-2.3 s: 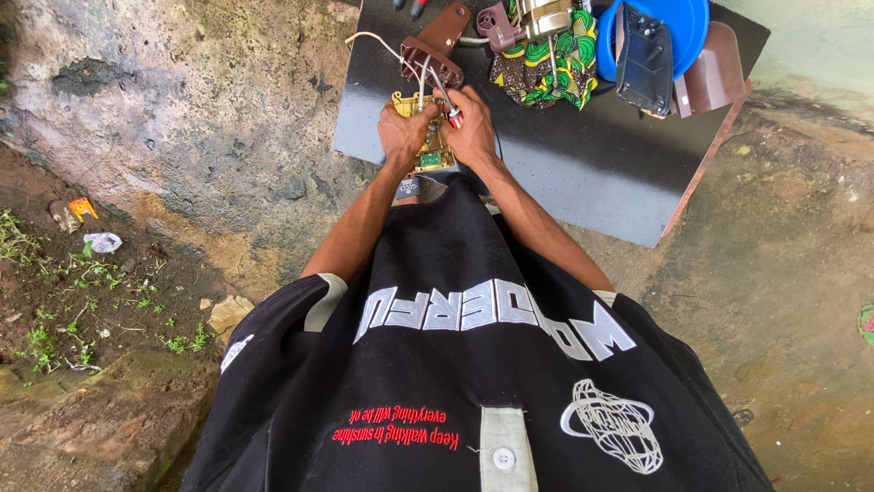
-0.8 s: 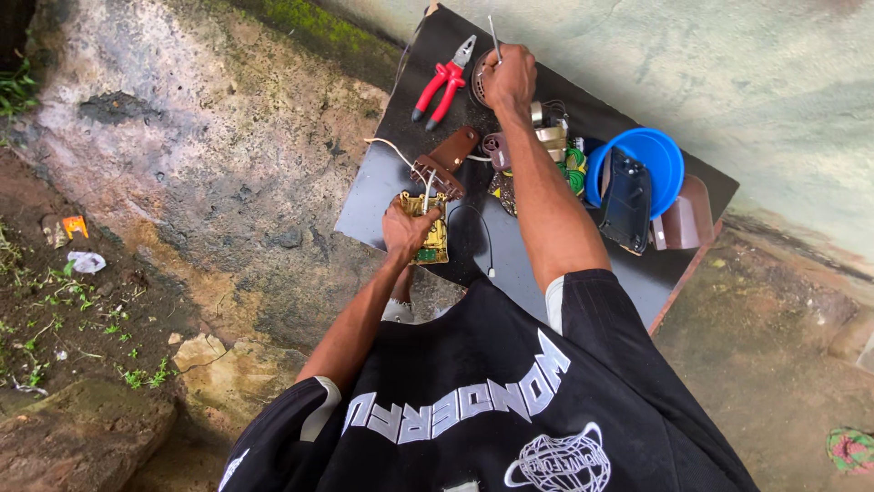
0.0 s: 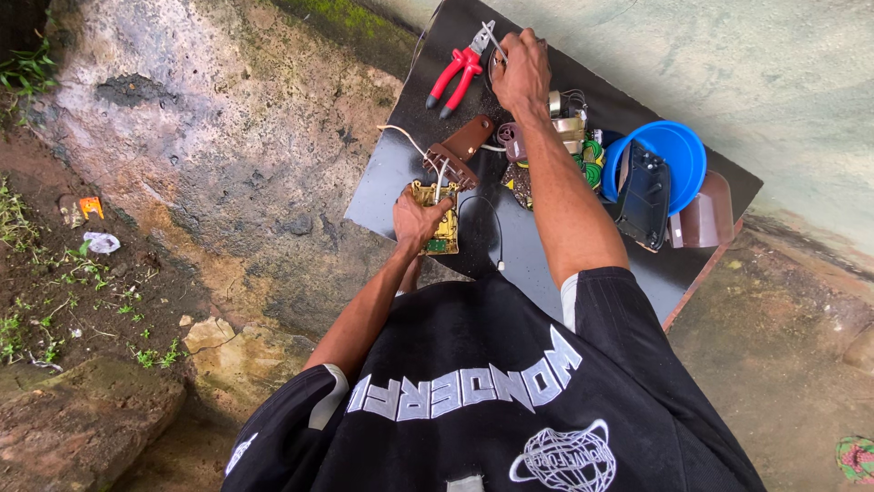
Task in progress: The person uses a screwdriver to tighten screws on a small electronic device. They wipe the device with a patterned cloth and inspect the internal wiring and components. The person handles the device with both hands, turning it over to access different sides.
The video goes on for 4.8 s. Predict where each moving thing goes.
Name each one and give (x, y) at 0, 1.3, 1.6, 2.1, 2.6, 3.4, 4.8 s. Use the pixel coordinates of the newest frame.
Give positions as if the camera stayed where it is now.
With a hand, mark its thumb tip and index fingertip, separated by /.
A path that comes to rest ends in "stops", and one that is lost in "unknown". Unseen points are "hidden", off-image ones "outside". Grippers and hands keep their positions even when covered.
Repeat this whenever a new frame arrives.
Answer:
red and white screwdriver: (497, 48) (499, 205) (471, 235) (467, 228) (467, 225) (495, 233) (479, 227)
right hand: (499, 69)/(504, 58) (485, 175)/(487, 176) (459, 207)/(459, 207) (454, 202)/(452, 201) (453, 202)/(457, 202) (492, 251)/(498, 228) (478, 232)/(484, 219)

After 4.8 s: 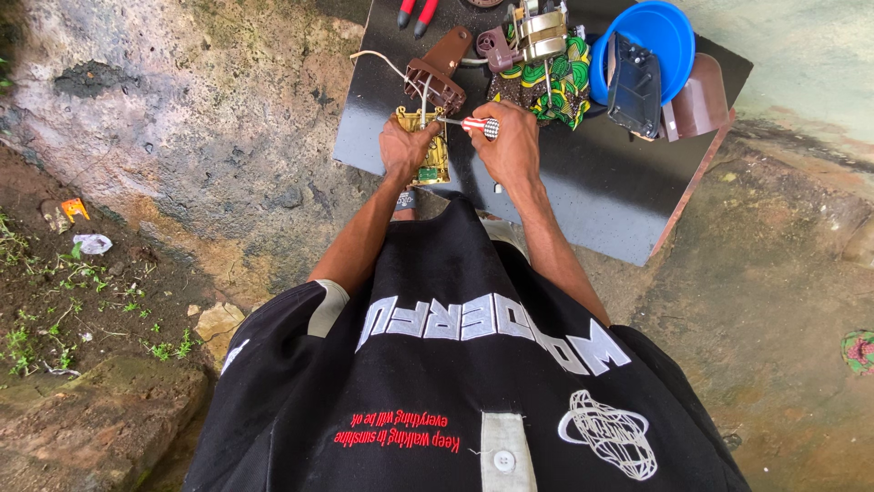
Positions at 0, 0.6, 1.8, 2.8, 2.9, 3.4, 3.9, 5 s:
right hand: (471, 130)/(475, 114) (471, 120)/(482, 112) (468, 108)/(482, 89) (482, 123)/(491, 91) (482, 116)/(491, 86) (482, 109)/(497, 91) (486, 110)/(500, 80) (485, 124)/(483, 104)

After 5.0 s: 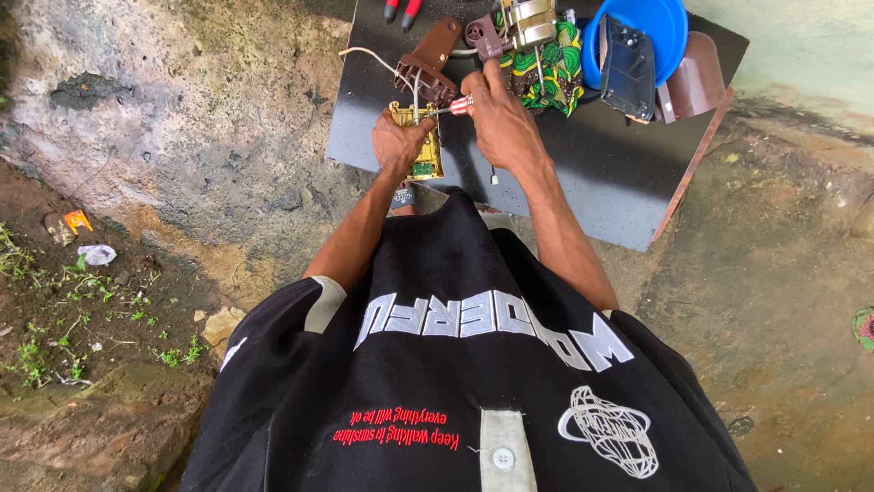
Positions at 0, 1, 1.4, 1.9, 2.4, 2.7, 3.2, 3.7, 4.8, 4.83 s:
red and white screwdriver: (455, 107) (454, 104) (454, 102) (455, 105) (463, 107) (483, 106) (540, 120) (568, 109) (721, 25) (717, 23)
gold panel with circuit board: (419, 142) (418, 142) (417, 141) (417, 140) (420, 137) (418, 136) (425, 132) (424, 123) stops
left hand: (433, 121)/(384, 113) (433, 121)/(390, 113) (432, 119)/(392, 114) (432, 121)/(386, 111) (434, 117)/(401, 112) (433, 109)/(405, 102) (442, 100)/(425, 93) (438, 91)/(392, 56) outside outside
right hand: (473, 113)/(470, 92) (461, 111)/(464, 92) (461, 107)/(468, 93) (464, 108)/(471, 98) (471, 113)/(477, 101) (496, 114)/(502, 105) (533, 133)/(533, 109) (549, 89)/(549, 106) (695, 6)/outside (687, 6)/outside

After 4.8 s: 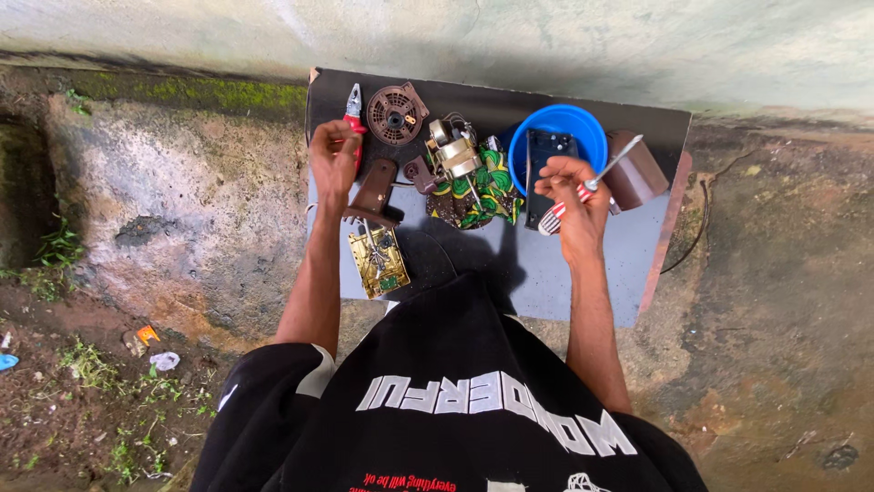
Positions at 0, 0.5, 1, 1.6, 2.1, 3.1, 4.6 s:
red and white screwdriver: (587, 189) (514, 196) (439, 225) (415, 240) (389, 238) (412, 208) (422, 217)
gold panel with circuit board: (378, 261) (378, 261) (378, 261) (376, 267) (364, 281) (393, 262) (389, 269)
left hand: (353, 139)/(348, 129) (359, 147)/(355, 138) (341, 232)/(326, 242) (355, 266)/(335, 254) (335, 239)/(333, 218) (365, 261)/(362, 254) (327, 254)/(336, 231)
right hand: (557, 177)/(552, 165) (484, 193)/(476, 181) (417, 232)/(411, 228) (405, 252)/(401, 238) (383, 241)/(383, 231) (406, 211)/(404, 208) (409, 230)/(411, 218)

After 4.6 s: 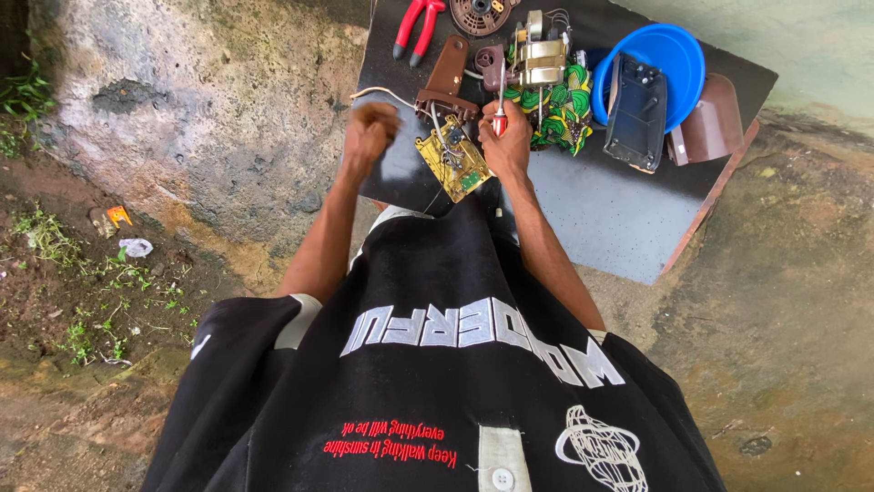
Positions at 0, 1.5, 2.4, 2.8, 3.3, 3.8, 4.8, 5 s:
red and white screwdriver: (500, 112) (496, 141) stops
gold panel with circuit board: (455, 161) (455, 161) (443, 166) (443, 154) (449, 145) (449, 145) (422, 145) (418, 147)
green patterned cloth: (553, 112) (553, 112) (553, 112) (553, 112) (533, 107) (541, 104) (449, 135) (416, 141)
brown plastic bracket: (447, 79) (445, 82) (447, 79) (447, 65) (451, 57) (440, 59) stops
metal fan motor with plastic mount: (542, 56) (542, 56) (542, 53) (539, 29) (538, 15) stops
left hand: (377, 137)/(391, 115) (459, 111)/(415, 82) (467, 129)/(418, 75) (467, 106)/(424, 62) (473, 102)/(425, 56) (426, 97)/(384, 79) (405, 119)/(427, 113) (403, 120)/(430, 119)
right hand: (481, 124)/(486, 112) (507, 121)/(516, 107) (535, 97)/(529, 101) (549, 73)/(543, 77) (544, 79)/(565, 58) (537, 124)/(566, 105) (446, 140)/(452, 102) (424, 150)/(421, 106)

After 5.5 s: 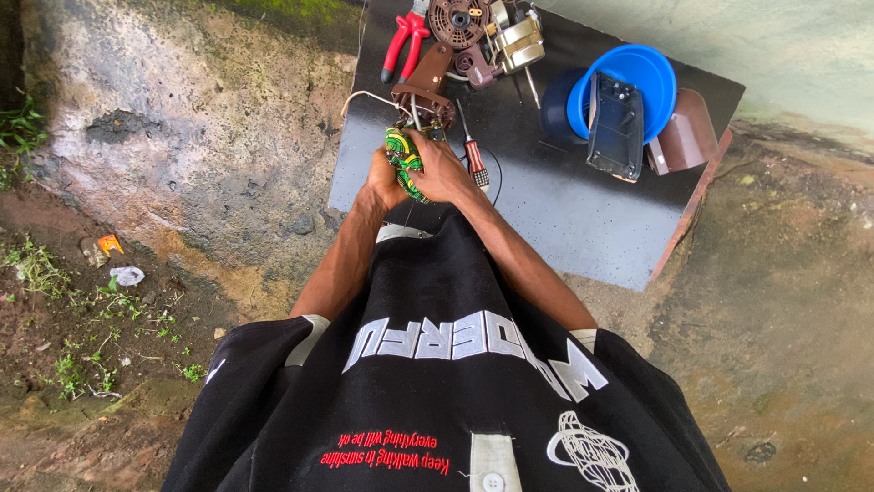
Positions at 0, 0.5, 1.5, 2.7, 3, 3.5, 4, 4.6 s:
gold panel with circuit board: (414, 159) (417, 160) (424, 151) (427, 146) (418, 150) (410, 158) (401, 157) (418, 133)
green patterned cloth: (404, 161) (478, 130) (484, 114) (467, 129) (503, 152) (406, 115) (396, 120) (430, 127)
left hand: (397, 135)/(424, 137) (381, 123)/(428, 133) (386, 109)/(439, 122) (388, 101)/(444, 115) (395, 112)/(425, 129) (408, 139)/(400, 120) (396, 141)/(396, 110) (396, 126)/(400, 108)
right hand: (408, 171)/(406, 128) (480, 112)/(486, 99) (471, 113)/(486, 85) (455, 163)/(462, 136) (482, 139)/(500, 114) (416, 149)/(415, 118) (411, 147)/(390, 126) (430, 146)/(450, 134)

